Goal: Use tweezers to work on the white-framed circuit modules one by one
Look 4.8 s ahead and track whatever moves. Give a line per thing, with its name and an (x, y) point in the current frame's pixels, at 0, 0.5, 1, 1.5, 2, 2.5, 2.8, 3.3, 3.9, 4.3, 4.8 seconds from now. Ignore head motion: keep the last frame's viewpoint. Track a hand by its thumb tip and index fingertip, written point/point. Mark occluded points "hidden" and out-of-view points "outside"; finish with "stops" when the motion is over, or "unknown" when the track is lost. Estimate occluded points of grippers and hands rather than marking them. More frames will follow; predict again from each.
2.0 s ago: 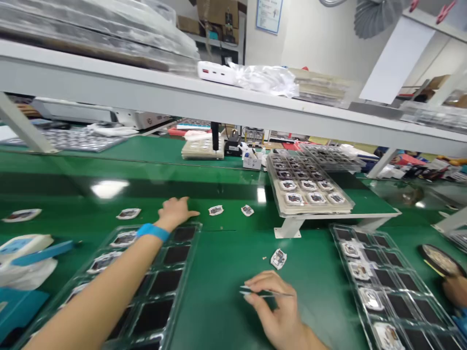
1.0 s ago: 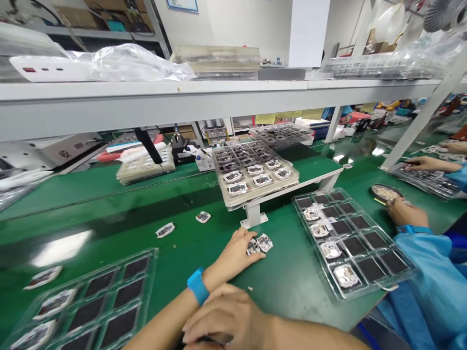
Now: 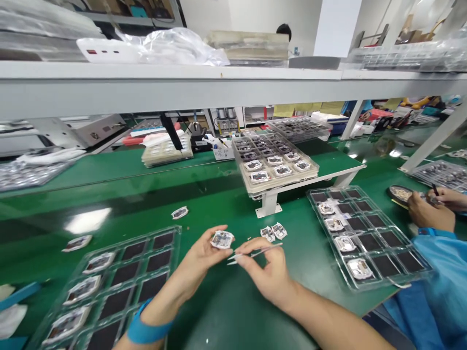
metal tweezers: (255, 253) (244, 256) (243, 270) (243, 254) (244, 252) (250, 247) (247, 249) (244, 251) (246, 252) (248, 256) (244, 255)
white-framed circuit module: (223, 239) (224, 280) (218, 281) (219, 275) (216, 277) (215, 274) (218, 273) (216, 274) (216, 273) (216, 275) (218, 277)
left hand: (233, 248)/(228, 228) (235, 289)/(232, 274) (236, 284)/(229, 276) (220, 267)/(228, 265) (222, 264)/(230, 266) (225, 268)/(229, 264) (228, 271)/(229, 265) (228, 274)/(229, 265) (226, 269)/(229, 263) (225, 266)/(228, 265) (220, 266)/(230, 266)
right hand: (239, 256)/(239, 255) (231, 260)/(232, 258) (219, 281)/(218, 284) (231, 259)/(234, 259) (233, 255)/(237, 254) (235, 251)/(239, 251) (231, 255)/(236, 255) (232, 254)/(237, 255) (232, 257)/(236, 258) (229, 263)/(230, 264) (229, 261)/(232, 261)

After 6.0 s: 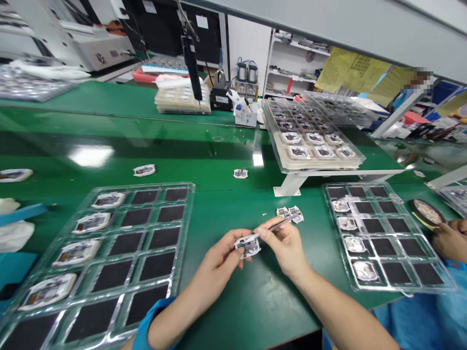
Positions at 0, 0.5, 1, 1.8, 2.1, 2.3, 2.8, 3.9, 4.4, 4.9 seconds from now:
metal tweezers: (273, 227) (271, 229) (272, 230) (273, 230) (272, 232) (277, 235) (278, 246) (274, 238) (276, 238) (278, 235)
white-framed circuit module: (248, 245) (246, 245) (247, 245) (243, 249) (242, 252) (238, 253) (235, 258) (239, 257) (239, 256) (244, 252)
left hand: (248, 246)/(254, 238) (246, 248)/(252, 239) (246, 247)/(253, 234) (242, 232)/(250, 237) (244, 234)/(251, 240) (244, 234)/(249, 239) (245, 235)/(249, 244) (249, 238)/(248, 249) (249, 237)/(248, 248) (248, 242)/(251, 241)
right hand: (257, 229)/(260, 230) (257, 231)/(260, 231) (258, 231)/(260, 233) (259, 234)/(261, 232) (259, 235)/(261, 234) (257, 241)/(260, 239) (254, 249)/(255, 251) (254, 243)/(255, 244) (256, 241)/(255, 245) (257, 239)/(258, 240)

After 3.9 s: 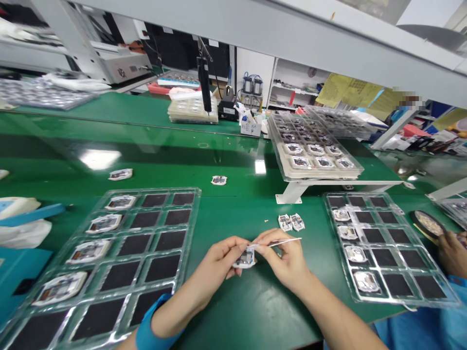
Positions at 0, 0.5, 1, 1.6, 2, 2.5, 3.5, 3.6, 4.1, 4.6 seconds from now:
metal tweezers: (276, 243) (278, 243) (280, 240) (278, 247) (281, 241) (279, 244) (285, 234) (289, 232) (280, 239) (278, 238)
white-framed circuit module: (244, 258) (244, 257) (248, 253) (247, 252) (250, 248) (245, 204) (230, 181) stops
white-framed circuit module: (219, 180) (219, 180) (219, 180) (219, 180) (219, 180) (219, 180) (226, 190) (242, 212) (249, 252) (246, 254)
left hand: (252, 242)/(251, 254) (253, 242)/(250, 253) (251, 246)/(254, 246) (249, 242)/(252, 246) (259, 258)/(254, 238) (246, 211)/(246, 206) (231, 196)/(226, 185) (243, 219)/(240, 205) (254, 264)/(252, 240) (252, 268)/(255, 245)
right hand: (257, 247)/(258, 248) (259, 245)/(258, 249) (260, 243)/(261, 244) (258, 248)/(257, 249) (262, 242)/(261, 243) (262, 242)/(261, 244) (269, 235)/(273, 231) (274, 233)/(279, 229) (260, 242)/(261, 241) (258, 242)/(260, 241)

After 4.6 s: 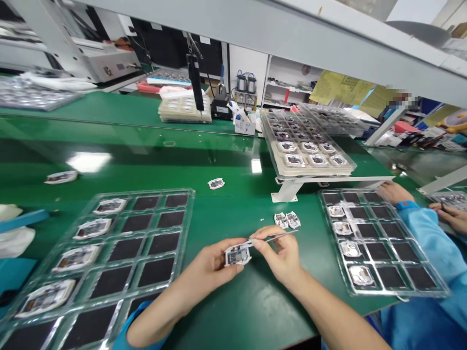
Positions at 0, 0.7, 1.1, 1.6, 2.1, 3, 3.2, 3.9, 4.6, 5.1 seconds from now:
metal tweezers: (273, 237) (272, 237) (273, 239) (270, 227) (288, 216) (320, 198) (320, 198) (317, 195) (307, 204) (263, 234)
white-framed circuit module: (238, 255) (237, 255) (239, 262) (230, 253) (233, 252) (249, 254) (249, 255) (247, 256) (243, 252) (213, 239)
left hand: (247, 268)/(251, 244) (248, 269)/(253, 247) (248, 277)/(254, 256) (245, 262)/(246, 239) (243, 260)/(245, 239) (245, 262)/(248, 242) (245, 263)/(248, 243) (246, 264)/(249, 243) (248, 259)/(249, 238) (239, 244)/(241, 253)
right hand: (253, 242)/(255, 241) (254, 240)/(255, 240) (256, 241)/(255, 244) (257, 230)/(253, 233) (275, 213)/(276, 213) (314, 189)/(316, 193) (310, 190)/(313, 193) (320, 185)/(317, 192) (309, 195)/(304, 199) (256, 229)/(255, 236)

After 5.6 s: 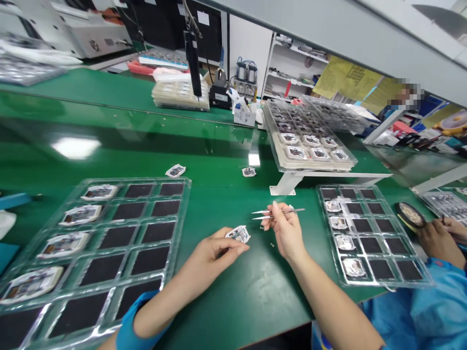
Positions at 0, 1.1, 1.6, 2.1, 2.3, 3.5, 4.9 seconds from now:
metal tweezers: (277, 213) (286, 209) (286, 209) (297, 206) (305, 204) (240, 259) (240, 254)
white-framed circuit module: (238, 235) (242, 242) (242, 246) (248, 241) (259, 233) (266, 222) (266, 222)
left hand: (246, 247)/(252, 255) (249, 254)/(256, 260) (253, 266)/(246, 276) (255, 259)/(261, 247) (267, 249)/(273, 239) (234, 209)/(238, 202) (272, 174)/(269, 166)
right hand: (274, 203)/(269, 209) (276, 202)/(277, 206) (276, 202)/(276, 207) (288, 197)/(285, 202) (296, 194)/(293, 199) (228, 266)/(238, 269) (222, 265)/(236, 255)

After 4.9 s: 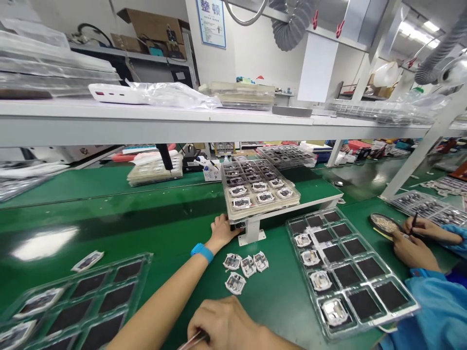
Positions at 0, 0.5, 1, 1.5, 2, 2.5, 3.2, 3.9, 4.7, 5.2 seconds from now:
metal tweezers: (193, 340) (180, 347) (214, 296) (212, 306) (209, 300) (212, 293) (213, 296) (215, 292) (214, 299) (219, 291)
white-framed circuit module: (238, 228) (193, 266) (158, 343) (153, 345) (152, 336) (154, 332) (151, 329) (155, 328) stops
left hand: (240, 223)/(237, 216) (207, 269)/(206, 254) (191, 332)/(197, 320) (190, 339)/(199, 325) (184, 318)/(194, 316) (184, 319)/(198, 311) (190, 324)/(196, 310) (192, 333)/(198, 312) (189, 317)/(196, 312) (188, 315)/(193, 313)
right hand: outside/(189, 343) outside (194, 307)/(205, 302) (183, 329)/(187, 327) (188, 315)/(199, 311) (189, 311)/(202, 301) (192, 308)/(203, 302) (192, 308)/(204, 302) (192, 311)/(200, 310) (199, 301)/(205, 298)

